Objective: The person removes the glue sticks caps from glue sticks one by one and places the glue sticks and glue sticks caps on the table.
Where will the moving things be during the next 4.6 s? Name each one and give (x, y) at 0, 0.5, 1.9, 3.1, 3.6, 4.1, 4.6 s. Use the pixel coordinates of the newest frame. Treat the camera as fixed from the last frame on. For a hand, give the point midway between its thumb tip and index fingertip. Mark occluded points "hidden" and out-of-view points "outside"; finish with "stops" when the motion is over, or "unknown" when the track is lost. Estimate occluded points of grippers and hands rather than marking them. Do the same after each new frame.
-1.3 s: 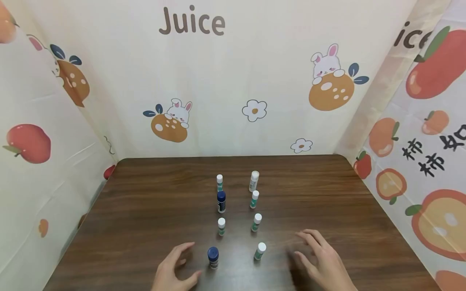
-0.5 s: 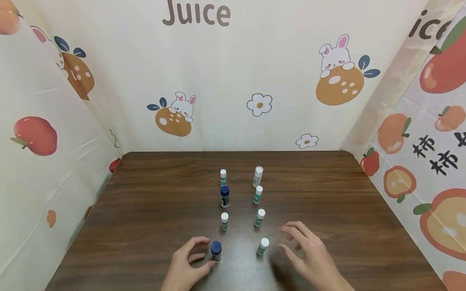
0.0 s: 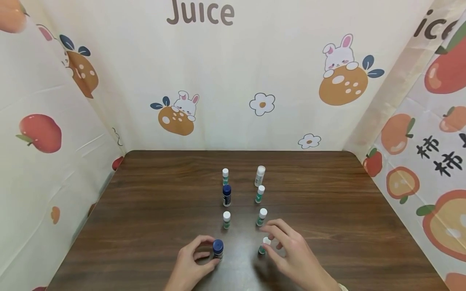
dark blue glue stick: (218, 255) (218, 254) (210, 248) (207, 246) (208, 244) (209, 242) (203, 238)
dark blue cap: (218, 245) (218, 245) (222, 239) (227, 239) (229, 237) (234, 236) (240, 238)
left hand: (217, 252) (221, 253) (217, 248) (216, 246) (215, 247) (214, 245) (206, 240)
right hand: (261, 242) (242, 245) (222, 244) (221, 244) (223, 243) (227, 242) (231, 243)

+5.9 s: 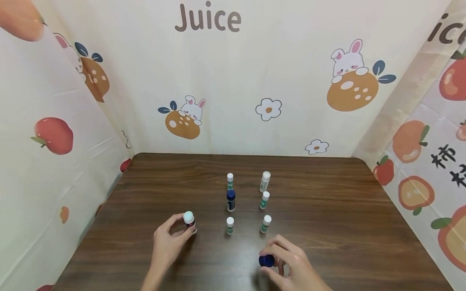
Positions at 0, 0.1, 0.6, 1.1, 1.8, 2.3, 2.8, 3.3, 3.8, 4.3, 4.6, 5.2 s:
dark blue glue stick: (190, 223) (189, 221) (188, 210) (184, 206) (183, 200) (182, 198) stops
dark blue cap: (267, 260) (269, 262) (281, 269) (291, 272) (299, 281) (306, 284) (308, 285) (309, 285) (306, 288) stops
left hand: (191, 224) (190, 221) (188, 211) (183, 206) (183, 200) (182, 199) (183, 197) (179, 206) (190, 214) (207, 225) (212, 230) (221, 235)
right hand: (260, 266) (263, 268) (274, 275) (286, 277) (295, 285) (302, 289) (303, 290) (305, 288) (307, 283) (308, 277) (306, 275) (305, 275)

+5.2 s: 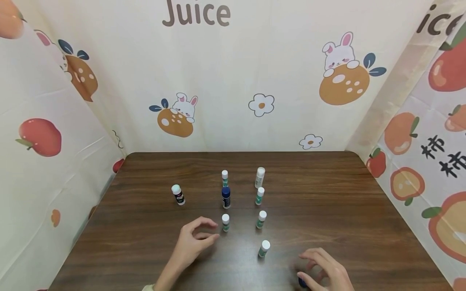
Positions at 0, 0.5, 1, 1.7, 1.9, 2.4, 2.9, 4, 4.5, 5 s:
green and white glue stick: (263, 251) (263, 251) (263, 251) (263, 251) (263, 250) (262, 249) (258, 242) (252, 241) (251, 243) (249, 243)
left hand: (217, 233) (232, 242) (245, 246) (260, 249) (263, 250) (265, 252) (262, 244) (261, 244) (257, 246) (254, 246)
right hand: (300, 269) (295, 265) (285, 258) (273, 250) (268, 249) (264, 247) (264, 242) (263, 244) (264, 246) (267, 243)

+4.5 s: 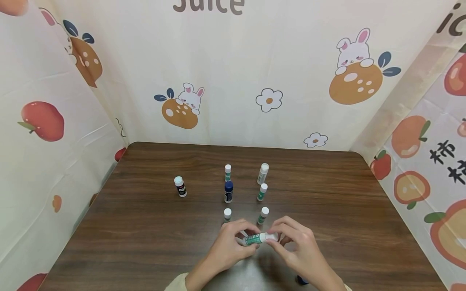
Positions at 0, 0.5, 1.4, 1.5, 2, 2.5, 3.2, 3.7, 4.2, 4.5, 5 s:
green and white glue stick: (253, 239) (251, 239) (238, 236) (236, 236) (227, 232) (215, 225) (202, 215) (190, 209) (182, 204) stops
white cap: (272, 237) (274, 235) (282, 241) (283, 242) (290, 248) (295, 252) (302, 256) (306, 256) stops
left hand: (260, 243) (257, 242) (241, 239) (240, 239) (229, 234) (217, 228) (203, 216) (190, 210) (181, 205) (180, 204) (176, 203)
right hand: (267, 243) (271, 241) (279, 244) (280, 246) (288, 252) (292, 255) (300, 259) stops

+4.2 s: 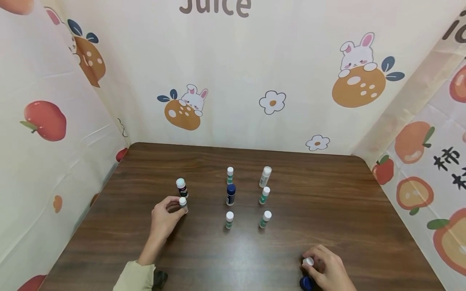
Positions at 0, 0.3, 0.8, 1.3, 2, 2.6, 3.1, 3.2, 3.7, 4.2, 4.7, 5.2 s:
white cap: (229, 215) (229, 215) (229, 215) (229, 215) (229, 215) (229, 215) (229, 215) (229, 215) (229, 216) (231, 216) (235, 216) (239, 217)
left hand: (183, 207) (181, 205) (178, 205) (181, 211) (201, 218) (215, 223) (222, 225) (222, 224) (228, 223) (232, 223) stops
right hand: (305, 265) (303, 266) (303, 265) (306, 259) (301, 252) (286, 245) (274, 242) (272, 240) (257, 231) (250, 227) (247, 222) (242, 222)

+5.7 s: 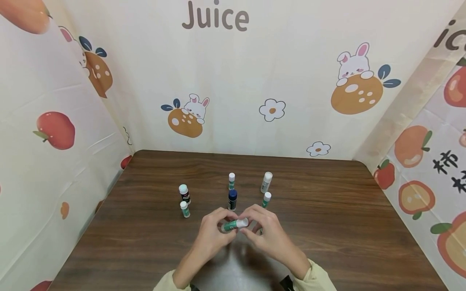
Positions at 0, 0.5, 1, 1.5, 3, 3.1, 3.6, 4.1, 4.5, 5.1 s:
green and white glue stick: (230, 226) (230, 227) (225, 226) (219, 227) (190, 225) (188, 224) (183, 222) stops
white cap: (242, 222) (243, 225) (245, 224) (248, 227) (279, 237) (280, 238) (288, 242) (296, 246) (299, 248) (302, 252)
left hand: (238, 227) (237, 230) (230, 229) (222, 229) (190, 226) (188, 225) (183, 223) (182, 223) (182, 221) (192, 214)
right hand: (238, 229) (238, 230) (240, 229) (243, 232) (276, 242) (277, 244) (286, 246) (294, 249) (297, 252) (299, 256)

